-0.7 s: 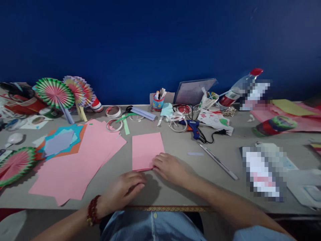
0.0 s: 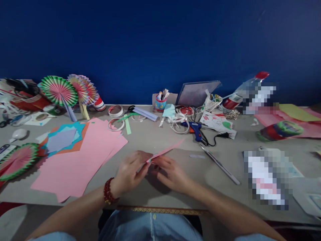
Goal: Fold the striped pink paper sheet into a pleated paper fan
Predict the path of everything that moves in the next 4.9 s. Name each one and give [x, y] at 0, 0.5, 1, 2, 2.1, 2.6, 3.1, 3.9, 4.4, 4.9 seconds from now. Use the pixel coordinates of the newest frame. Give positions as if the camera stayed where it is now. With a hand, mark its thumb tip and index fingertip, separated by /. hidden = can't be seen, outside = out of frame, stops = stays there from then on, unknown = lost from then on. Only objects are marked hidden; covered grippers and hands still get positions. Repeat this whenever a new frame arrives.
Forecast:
pink paper sheet with green and lavender stripes: [165, 151] [155, 149] [149, 149] [153, 149] [153, 148] [151, 150] stops
left hand: [146, 162]/[153, 158] [147, 163]/[151, 161] [139, 166]/[144, 166] [140, 162]/[139, 164] [140, 161]/[139, 164] [139, 162]/[139, 164] [139, 165]/[137, 167] [137, 159]/[136, 163] stops
right hand: [155, 171]/[149, 165] [164, 168]/[158, 167] [165, 165]/[162, 165] [164, 161]/[163, 163] [164, 161]/[163, 163] [165, 161]/[163, 163] [164, 159]/[164, 162] stops

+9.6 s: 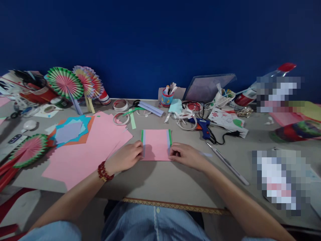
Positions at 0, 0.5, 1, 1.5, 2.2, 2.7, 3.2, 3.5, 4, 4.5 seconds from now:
left hand: [142, 154]/[140, 158] [142, 154]/[140, 158] [141, 155]/[141, 156] [145, 162]/[159, 161] [142, 185]/[147, 159] [141, 184]/[147, 160] [137, 172]/[140, 155] [141, 173]/[146, 158] [141, 149]/[149, 143] [152, 156]/[158, 152]
right hand: [170, 157]/[173, 158] [170, 157]/[172, 158] [170, 157]/[169, 157] [171, 162]/[162, 160] [172, 166]/[163, 160] [180, 166]/[172, 161] [169, 160]/[166, 160] [163, 160]/[161, 161] [168, 173]/[158, 168] [173, 158]/[169, 158]

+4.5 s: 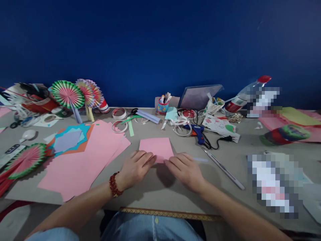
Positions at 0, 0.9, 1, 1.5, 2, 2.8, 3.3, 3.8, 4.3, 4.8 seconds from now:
left hand: [150, 161]/[155, 157] [144, 160]/[142, 163] [144, 160]/[143, 163] [143, 156]/[143, 159] stops
right hand: [170, 163]/[165, 163] [164, 162]/[165, 163] [164, 162]/[165, 163] [161, 157]/[161, 158] [160, 157]/[161, 158] [168, 157]/[170, 159] stops

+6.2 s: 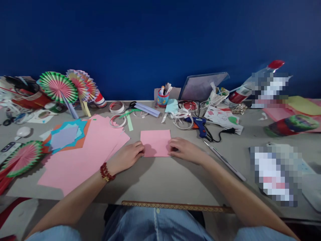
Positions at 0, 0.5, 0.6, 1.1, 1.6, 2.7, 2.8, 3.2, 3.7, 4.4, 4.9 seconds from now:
left hand: [143, 152]/[143, 155] [141, 154]/[147, 153] [141, 155]/[150, 154] [142, 158]/[153, 156] [139, 166]/[147, 156] [144, 183]/[146, 157] [139, 173]/[142, 155] [153, 169]/[159, 163] [160, 155]/[161, 149] [151, 152]/[156, 147] [146, 154]/[148, 149]
right hand: [168, 153]/[170, 153] [169, 154]/[169, 153] [170, 153]/[168, 152] [167, 160]/[159, 157] [172, 161]/[163, 156] [170, 158]/[168, 154] [167, 157]/[166, 155] [163, 157]/[163, 156] [162, 154]/[163, 157] [173, 154]/[165, 153] [171, 156]/[165, 155]

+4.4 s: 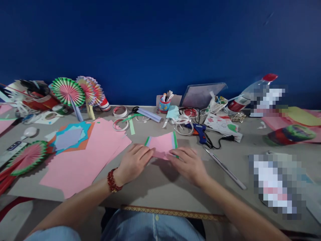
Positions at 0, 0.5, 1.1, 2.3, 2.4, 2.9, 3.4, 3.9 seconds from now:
pink paper sheet with green and lavender stripes: [161, 145] [161, 149] [159, 148] [157, 152] stops
left hand: [152, 156]/[157, 151] [147, 158]/[149, 154] [144, 157]/[146, 156] [144, 164]/[144, 165] [143, 163]/[144, 164] [142, 159]/[142, 161] stops
right hand: [173, 159]/[166, 158] [172, 161]/[166, 160] [172, 160]/[166, 160] [173, 165]/[172, 166] [173, 164]/[172, 166] [172, 161]/[174, 162] [170, 157]/[174, 159] [169, 157]/[174, 159]

